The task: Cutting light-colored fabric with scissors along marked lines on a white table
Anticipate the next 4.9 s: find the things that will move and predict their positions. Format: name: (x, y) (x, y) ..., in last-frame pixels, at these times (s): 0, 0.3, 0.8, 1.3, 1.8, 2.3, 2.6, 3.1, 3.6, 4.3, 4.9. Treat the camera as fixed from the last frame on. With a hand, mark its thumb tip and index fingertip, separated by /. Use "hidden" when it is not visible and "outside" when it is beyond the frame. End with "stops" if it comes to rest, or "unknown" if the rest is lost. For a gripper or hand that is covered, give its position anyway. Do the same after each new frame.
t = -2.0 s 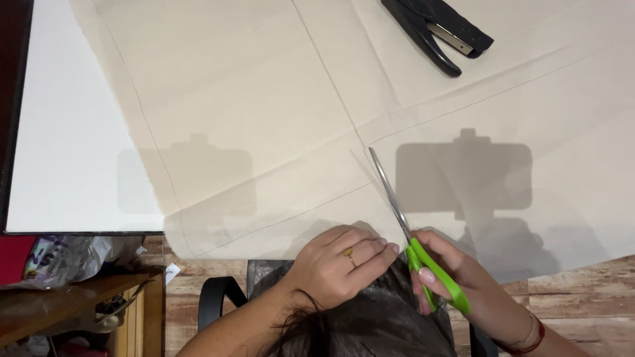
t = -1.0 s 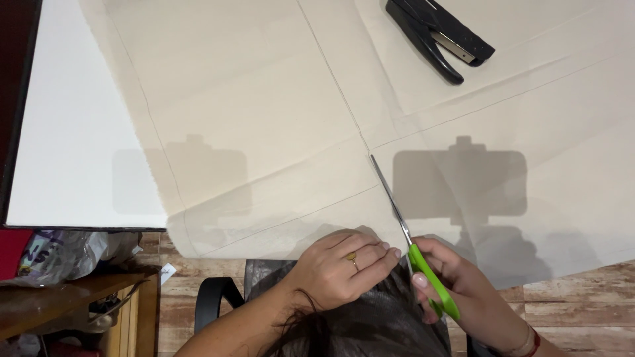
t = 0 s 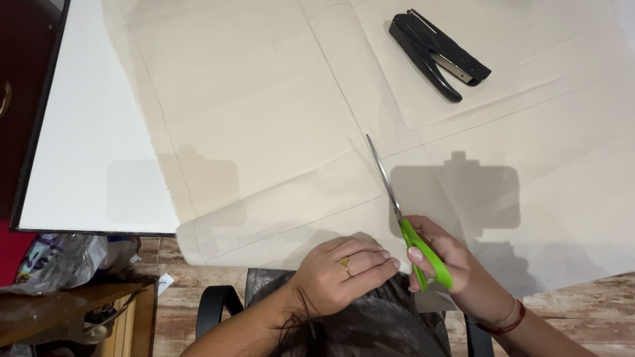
green-handled scissors: (403, 222) (402, 223) (402, 226) (393, 199) (395, 202) (387, 179) (384, 174) (380, 163) (374, 148) (366, 117) (365, 121)
cream fabric with marked lines: (365, 134) (365, 135) (363, 134) (365, 133) (365, 132) (369, 131) (370, 131) (370, 129) (371, 125) (373, 119) (372, 119)
left hand: (390, 267)/(395, 264) (390, 269)/(394, 266) (388, 268)/(394, 266) (395, 267)/(393, 268) (392, 267)/(393, 270) (395, 271)/(395, 272) (394, 272)/(395, 273) (394, 275)/(394, 276) (392, 274)/(393, 275) (392, 279)/(392, 279) (391, 279)/(392, 279)
right hand: (409, 251)/(394, 227) (403, 253)/(392, 235) (399, 255)/(389, 232) (393, 224)/(381, 207) (390, 230)/(382, 207) (383, 201)/(380, 200) (381, 196)/(377, 193) (374, 184)/(369, 181) (371, 166)/(369, 176) (364, 130)/(367, 143) (359, 137)/(358, 138)

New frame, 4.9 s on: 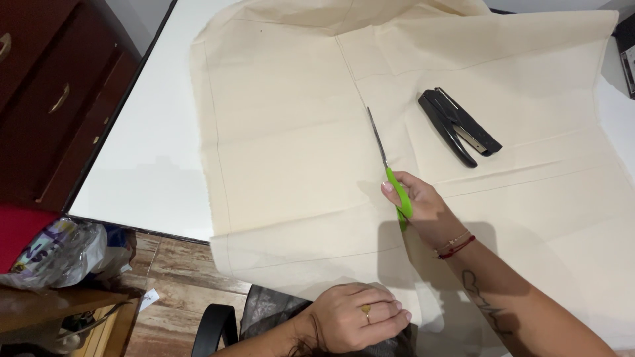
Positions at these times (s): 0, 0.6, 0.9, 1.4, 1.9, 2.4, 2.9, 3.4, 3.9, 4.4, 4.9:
green-handled scissors: (388, 171) (381, 163) (379, 153) (379, 156) (375, 136) (374, 137) (370, 126) (369, 121) (365, 113) (362, 108) (378, 132)
cream fabric with marked lines: (401, 171) (400, 161) (401, 151) (399, 149) (399, 138) (398, 136) (399, 129) (397, 125) (397, 121) (394, 119) (391, 121)
left hand: (404, 316)/(404, 316) (297, 188)/(278, 147) (296, 190)/(277, 149) (295, 193)/(277, 150) (295, 194)/(278, 151) (294, 195)/(277, 151) (292, 197)/(276, 153) (291, 198)/(275, 155) (291, 202)/(275, 157) (289, 204)/(274, 160) (287, 211)/(272, 165)
right hand: (382, 183)/(379, 185) (379, 170)/(373, 176) (377, 157)/(372, 169) (375, 167)/(371, 173) (372, 140)/(367, 153) (372, 143)/(367, 154) (368, 130)/(364, 141) (367, 128)/(365, 137) (365, 120)/(363, 132) (360, 114)/(361, 128) (379, 139)/(375, 151)

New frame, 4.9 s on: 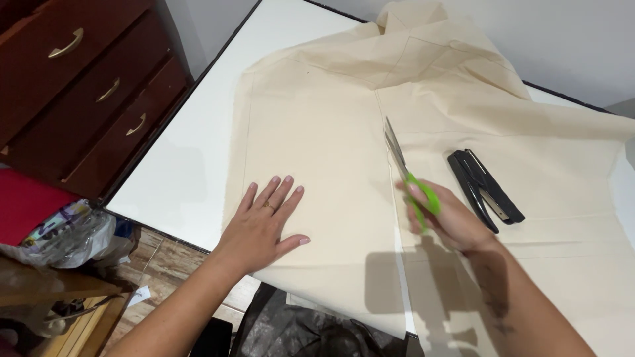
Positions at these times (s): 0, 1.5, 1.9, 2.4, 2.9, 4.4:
green-handled scissors: (409, 178) (509, 239) (508, 237) (474, 162) (467, 257) (421, 264)
cream fabric with marked lines: (425, 173) (410, 175) (405, 183) (400, 190) (397, 201) (409, 214)
black stapler: (484, 188) (498, 251) (506, 256) (468, 181) (477, 189) (477, 189)
left hand: (310, 239)/(303, 191) (269, 83)/(245, 65) (349, 172)/(349, 138) (379, 298)/(385, 243) (395, 344)/(407, 304) (425, 343)/(421, 348)
right hand: (409, 186)/(401, 195) (491, 268)/(513, 239) (496, 267)/(515, 226) (459, 191)/(484, 157) (475, 285)/(452, 256) (420, 279)/(407, 285)

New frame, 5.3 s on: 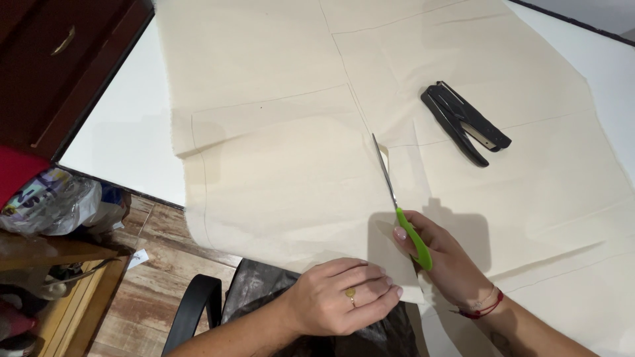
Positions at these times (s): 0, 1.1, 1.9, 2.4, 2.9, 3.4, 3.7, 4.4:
green-handled scissors: (399, 209) (396, 211) (392, 186) (390, 186) (389, 186) (380, 166) (379, 167) (375, 161)
left hand: (395, 288)/(391, 292) (396, 289)/(392, 293) (394, 294)/(393, 297) (394, 294)/(392, 297) (393, 298)/(391, 301) (390, 306)/(384, 310) stops
right hand: (391, 228)/(389, 238) (389, 232)/(381, 234) (387, 201)/(391, 198) (385, 202)/(387, 212) (384, 202)/(394, 222) (377, 179)/(390, 199) (376, 182)/(381, 199) (371, 177)/(375, 191)

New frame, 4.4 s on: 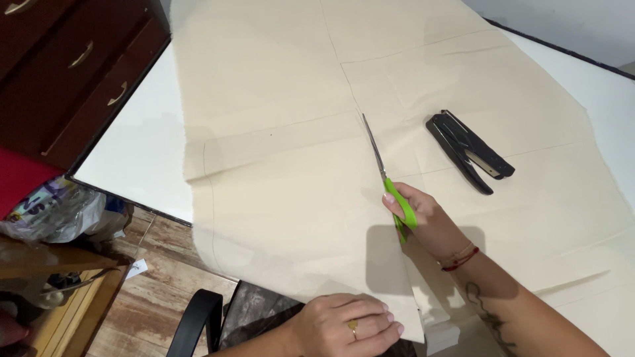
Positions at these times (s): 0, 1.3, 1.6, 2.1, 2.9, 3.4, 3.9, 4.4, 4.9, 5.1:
green-handled scissors: (387, 179) (375, 144) (375, 142) (372, 142) (475, 142) (484, 138) (497, 142) (518, 161) (524, 142) (500, 105)
cream fabric with marked lines: (399, 169) (397, 147) (396, 145) (396, 145) (388, 155) (394, 140) (389, 122) (392, 130) (381, 119) (380, 118)
black stapler: (469, 150) (469, 150) (469, 150) (469, 150) (465, 145) (475, 140) (492, 141) (511, 166) (506, 146) (488, 109)
left hand: (401, 325)/(395, 330) (388, 332)/(394, 332) (388, 333)/(392, 332) (386, 331)/(392, 330) (318, 220)/(304, 171) (290, 172)/(274, 128) (275, 120)/(245, 84) (325, 201)/(321, 150) (339, 222)/(337, 174) (351, 207)/(348, 161)
right hand: (382, 195)/(386, 209) (371, 153)/(380, 173) (372, 149)/(385, 171) (369, 152)/(378, 174) (457, 167)/(483, 132) (469, 169)/(495, 136) (478, 168)/(509, 143) (496, 186)/(529, 165) (505, 174)/(536, 143) (482, 135)/(510, 104)

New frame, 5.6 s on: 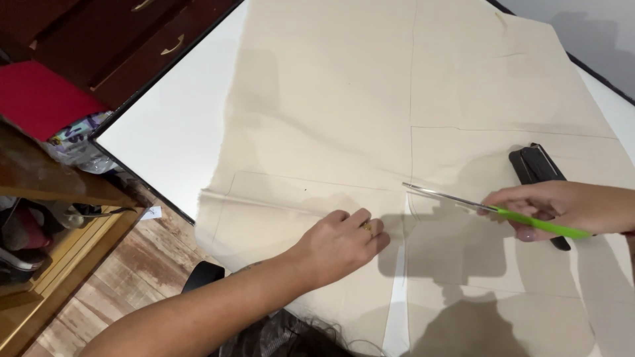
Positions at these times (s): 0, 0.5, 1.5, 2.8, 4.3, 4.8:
green-handled scissors: (494, 210) (471, 207) (453, 186) (454, 192) (446, 193) (447, 192)
cream fabric with marked lines: (412, 174) (412, 167) (402, 164) (395, 164) (390, 162) (389, 161)
left hand: (358, 230)/(372, 237) (379, 231)/(383, 239) (250, 188)/(256, 123) (242, 175)/(249, 112) (239, 178)/(247, 111) (238, 179)/(246, 111)
right hand: (516, 237)/(478, 215) (504, 226)/(462, 211) (477, 200)/(465, 204) (476, 210)/(447, 209) (467, 214)/(442, 209) (470, 213)/(440, 209)

